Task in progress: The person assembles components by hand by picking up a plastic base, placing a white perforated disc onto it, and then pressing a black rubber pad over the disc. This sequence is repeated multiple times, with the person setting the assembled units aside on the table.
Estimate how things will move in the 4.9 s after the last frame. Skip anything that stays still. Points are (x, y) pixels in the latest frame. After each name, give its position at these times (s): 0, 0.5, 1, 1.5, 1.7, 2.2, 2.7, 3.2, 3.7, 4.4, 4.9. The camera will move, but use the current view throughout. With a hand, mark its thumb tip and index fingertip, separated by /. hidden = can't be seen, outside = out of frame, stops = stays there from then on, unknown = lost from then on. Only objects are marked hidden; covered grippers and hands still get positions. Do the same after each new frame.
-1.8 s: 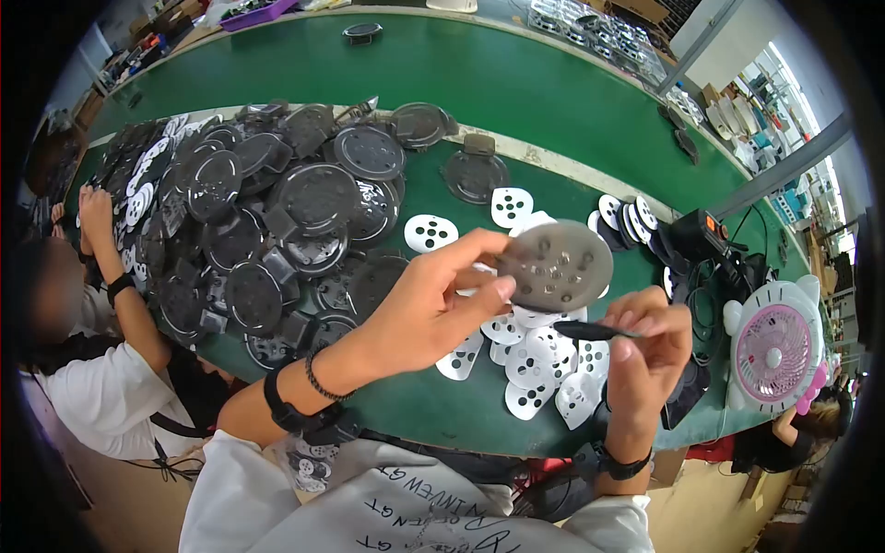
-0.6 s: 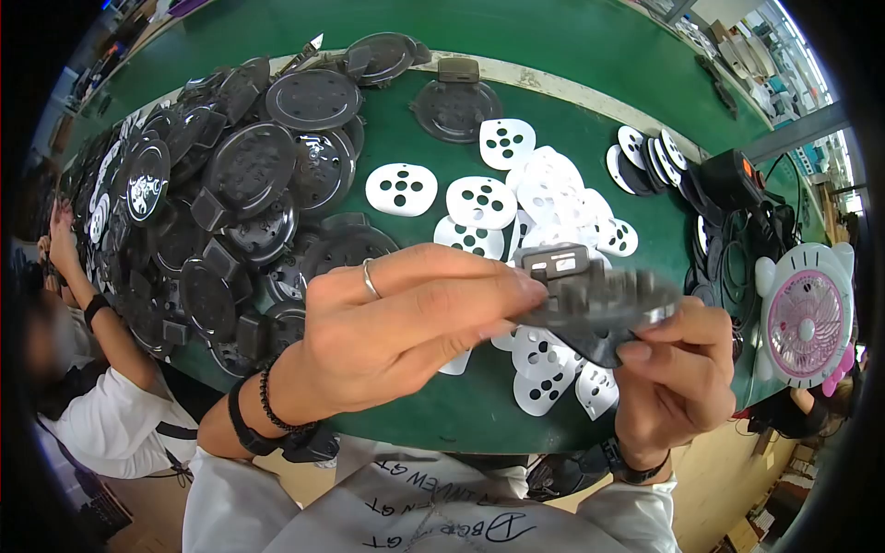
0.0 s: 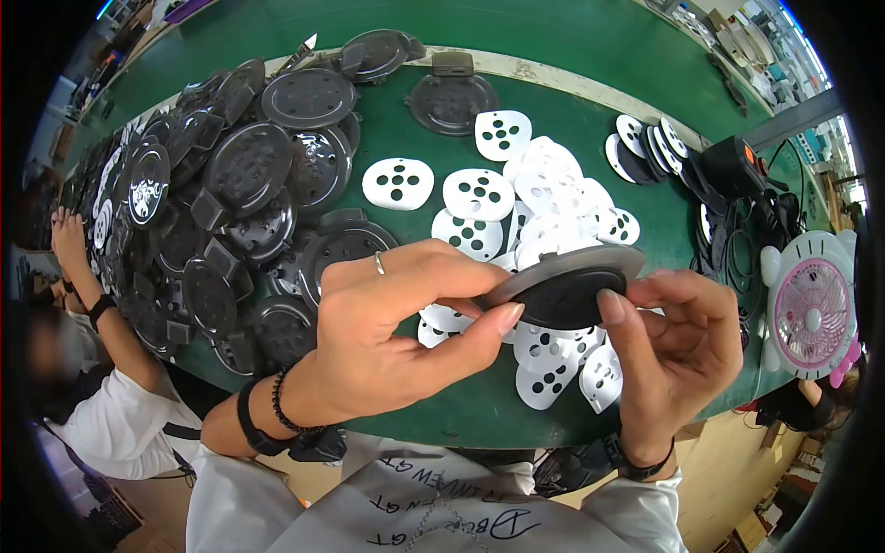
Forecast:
smoky round plastic base: (564, 274) (574, 239) outside stops
smoky round plastic base: (346, 257) (346, 257) (346, 257) (346, 257) (402, 244) stops
smoky round plastic base: (283, 329) (283, 329) (283, 329) (306, 333) (349, 319) (344, 320) stops
black round rubber pad: (568, 297) (575, 244) outside stops
black round rubber pad: hidden hidden hidden hidden hidden hidden hidden (669, 263) (578, 272) (573, 274) (593, 304)
white perforated disc: hidden hidden hidden hidden hidden hidden hidden (669, 263) (578, 272) (573, 274) (584, 262)
left hand: (505, 311)/(496, 285) (504, 250)/(506, 211) (129, 310)/(123, 244) (334, 356)/(290, 298) (381, 351)/(337, 277) (455, 336)/(459, 258) (550, 267)/(563, 218) (612, 293)/(611, 203) (581, 313)/(583, 216) (563, 283)/(575, 202) (554, 275)/(554, 268)
right hand: (606, 313)/(657, 265) (619, 256)/(623, 234) (660, 141)/(644, 125) (668, 209)/(689, 168) (660, 170)/(686, 121) (698, 182)/(703, 141) (698, 197)/(691, 175) (689, 307)/(682, 294) (618, 311)/(619, 242) (606, 317)/(641, 267) (625, 336)/(635, 311)

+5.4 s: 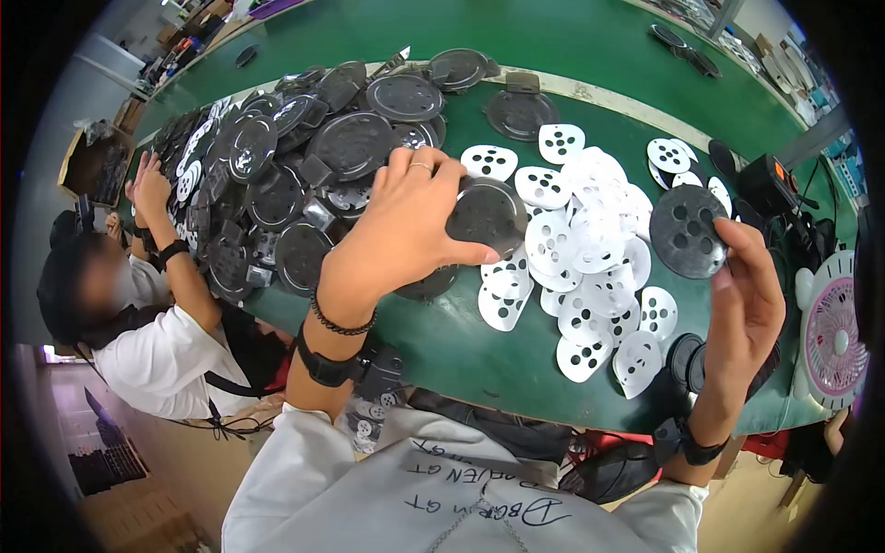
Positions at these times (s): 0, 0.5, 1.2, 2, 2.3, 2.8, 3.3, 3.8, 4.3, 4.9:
smoky round plastic base: (484, 218) (499, 209) (611, 191) (656, 256) (655, 257) (646, 252) (646, 254) (652, 258) (645, 55) (690, 64)
black round rubber pad: (689, 231) (715, 261) (644, 298) (649, 296) (652, 295) (644, 277) (644, 273) (650, 271) (643, 54) (690, 63)
black round rubber pad: (692, 212) (692, 212) (692, 212) (692, 212) (692, 212) (692, 212) (692, 212) (692, 212) (700, 220) (636, 252)
white perforated disc: hidden hidden hidden hidden hidden hidden hidden hidden (702, 236) (635, 252)
left hand: (479, 234)/(466, 169) (481, 209)/(476, 161) (558, 192)/(546, 149) (581, 263)/(593, 242) (569, 257)/(590, 248) (594, 279)/(593, 251) (595, 282)/(591, 260) (598, 279)/(590, 262) (607, 58)/(589, 72) (633, 260)/(638, 188)
right hand: (713, 276)/(718, 225) (714, 269)/(736, 236) (666, 312)/(687, 293) (653, 314)/(674, 303) (656, 311)/(675, 299) (665, 297)/(682, 264) (671, 284)/(719, 251) (653, 281)/(693, 238) (688, 236)/(711, 201) (671, 262)/(667, 226)

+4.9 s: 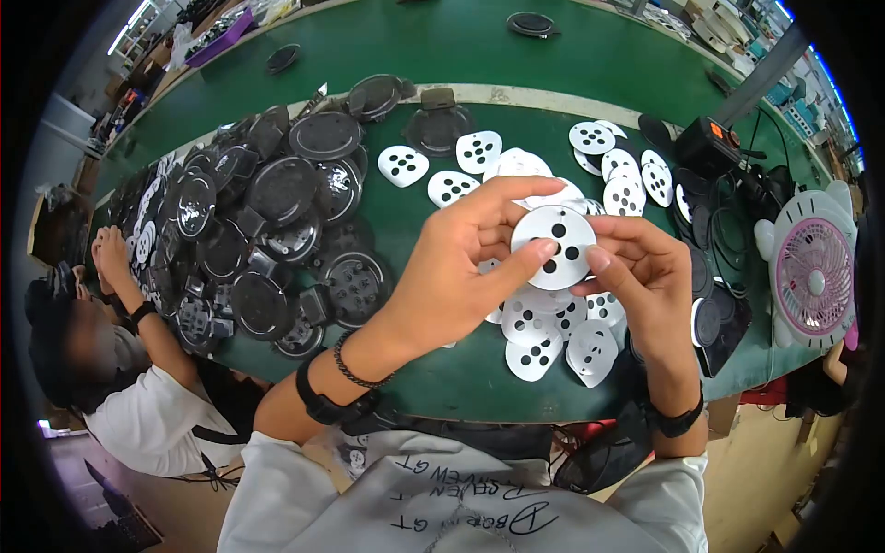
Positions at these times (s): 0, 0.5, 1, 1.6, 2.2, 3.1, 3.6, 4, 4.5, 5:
smoky round plastic base: (354, 288) (354, 288) (354, 288) (354, 288) (354, 288) (446, 222) (557, 228) (569, 253) (582, 274) (561, 253)
black round rubber pad: (553, 247) (538, 271) (535, 270) (534, 256) (572, 234) (595, 277) (569, 287) (575, 302) (584, 311) (567, 270)
white perforated disc: (553, 247) (538, 270) (534, 270) (534, 256) (513, 194) hidden hidden hidden hidden hidden
left hand: (549, 257)/(546, 183) (541, 260)/(569, 234) (542, 257)/(565, 232) (549, 253)/(550, 220) (481, 183)/(489, 192) (402, 218)/(427, 186) (503, 256)/(501, 224) (506, 279)/(506, 251) (496, 279)/(515, 260) (514, 287)/(503, 265)
right hand: (594, 249)/(586, 215) (585, 281)/(576, 247) (580, 284)/(570, 249) (569, 276)/(577, 247) (603, 271)/(602, 248) (585, 307)/(598, 237) (594, 295)/(598, 282) (592, 310)/(602, 300) (592, 315)/(605, 308) (594, 289)/(606, 257)

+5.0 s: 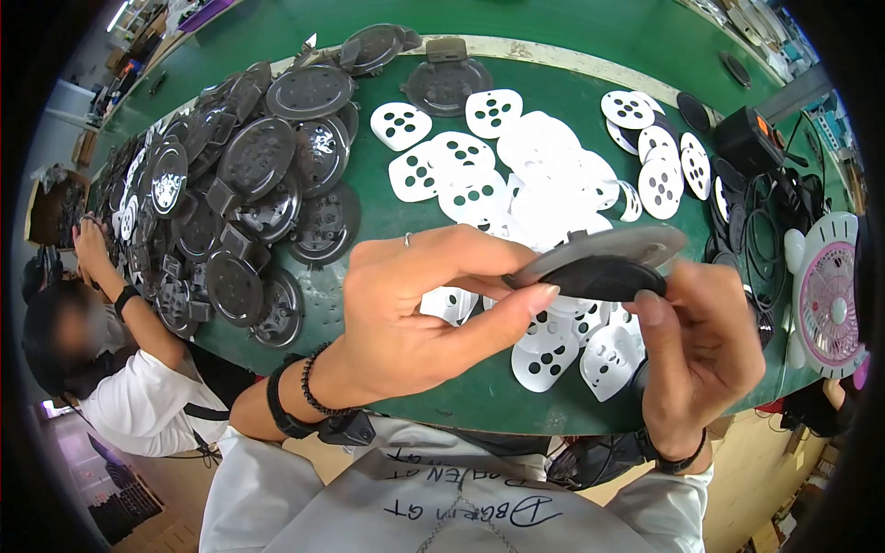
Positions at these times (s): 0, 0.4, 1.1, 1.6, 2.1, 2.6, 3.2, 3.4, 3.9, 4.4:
smoky round plastic base: (597, 256) (594, 259) outside (762, 78) stops
black round rubber pad: (603, 279) (597, 279) outside (762, 77) stops
black round rubber pad: hidden hidden hidden (658, 189) (658, 187) (572, 257) (568, 266) (562, 275) (610, 272) (636, 256)
white perforated disc: (660, 187) (660, 187) (672, 191) (656, 188) (657, 187) (569, 256) (566, 265) (560, 273) (583, 278) (498, 182)
left hand: (534, 299)/(522, 270) (535, 298)/(518, 276) outside (540, 167)/(532, 112) (565, 236)/(559, 152) (584, 260)/(601, 193) (575, 271)/(597, 205) (572, 283)/(600, 217) (593, 317)/(594, 272) (477, 148)/(490, 162)
right hand: (633, 307)/(660, 274) (648, 297)/(713, 278) (662, 211)/(680, 175) (670, 209)/(699, 175) (669, 213)/(680, 187) (623, 286)/(616, 222) (628, 289)/(614, 237) (616, 301)/(613, 242) (615, 299)/(646, 244) (684, 280)/(674, 234)

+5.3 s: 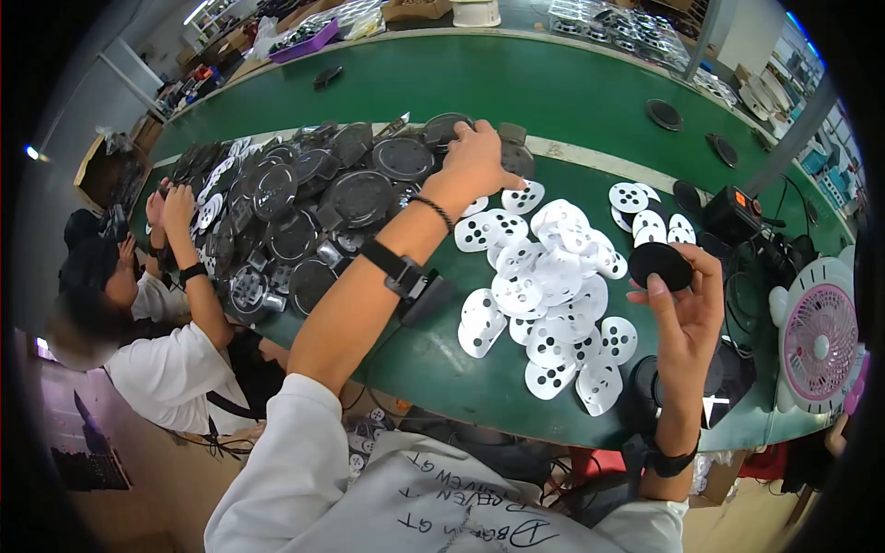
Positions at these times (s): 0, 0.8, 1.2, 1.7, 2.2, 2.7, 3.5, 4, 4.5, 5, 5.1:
smoky round plastic base: (507, 160) (558, 218) (587, 271) (598, 287) (593, 282) (586, 274) (588, 275) (580, 117) (610, 104) stops
black round rubber pad: (660, 267) (614, 317) (601, 317) (596, 315) (596, 314) (587, 291) (588, 287) (579, 115) (613, 106) stops
black round rubber pad: hidden hidden hidden hidden hidden hidden hidden (653, 246) (601, 282) (579, 272) (579, 273)
white perforated disc: (648, 246) (648, 246) (648, 246) (648, 246) (648, 246) (648, 246) (648, 246) (652, 246) (600, 283) (576, 274) (577, 275)
left hand: (521, 186)/(476, 134) (535, 264)/(554, 220) (539, 297)/(547, 242) (542, 295)/(552, 271) (547, 291)/(558, 275) (554, 309)/(553, 278) (557, 313)/(551, 292) (554, 115)/(533, 123) (599, 296)/(610, 232) (583, 281)/(586, 236) (582, 285)/(587, 241)
right hand: (657, 281)/(671, 244) (628, 329)/(622, 331) (615, 334)/(631, 328) (609, 334)/(617, 325) (609, 334)/(615, 317) (615, 320)/(620, 297) (629, 291)/(658, 266) (651, 256)/(676, 236) (611, 290)/(619, 250) (605, 304)/(605, 268) (605, 305)/(605, 270)

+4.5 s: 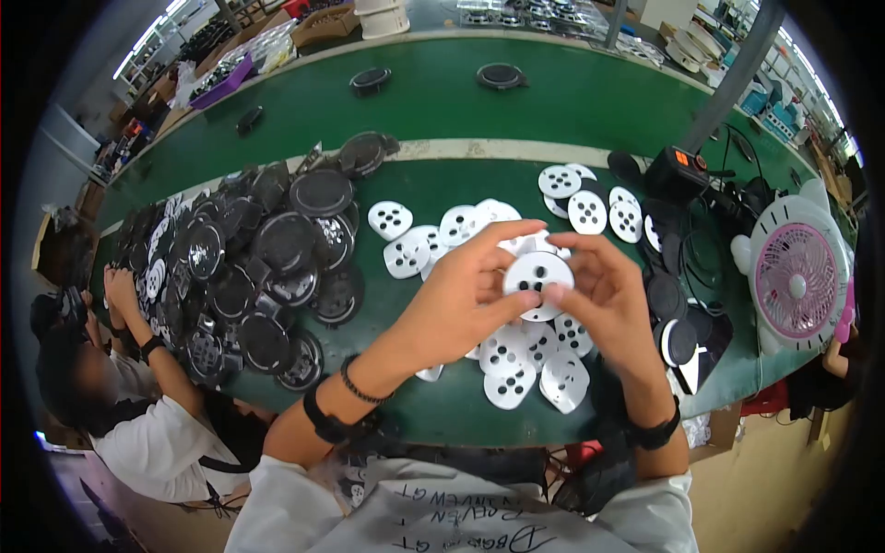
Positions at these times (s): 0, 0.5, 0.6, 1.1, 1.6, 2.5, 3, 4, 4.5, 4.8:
smoky round plastic base: (283, 243) (283, 243) (283, 243) (283, 243) (283, 243) (262, 238) (510, 254) (533, 312) (527, 295) (526, 298)
black round rubber pad: (538, 285) (512, 279) (512, 280) (522, 295) (525, 281) (590, 274) (569, 291) (538, 332) (527, 307) (526, 304)
white perforated disc: (538, 285) (511, 279) (511, 280) (519, 295) (516, 282) hidden hidden hidden hidden hidden
left hand: (536, 301)/(538, 230) (517, 289)/(514, 239) (517, 293)/(516, 244) (537, 333)/(534, 277) (472, 253)/(486, 244) (267, 243)/(248, 222) (467, 291)/(460, 262) (484, 328)/(480, 308) (484, 324)/(476, 308) (489, 325)/(485, 307)
right hand: (550, 291)/(551, 246) (547, 306)/(540, 268) (547, 307)/(541, 270) (543, 308)/(573, 273) (552, 315)/(572, 292) (600, 287)/(617, 252) (578, 311)/(611, 264) (549, 341)/(542, 331) (562, 308)/(595, 257) (561, 305)/(596, 264)

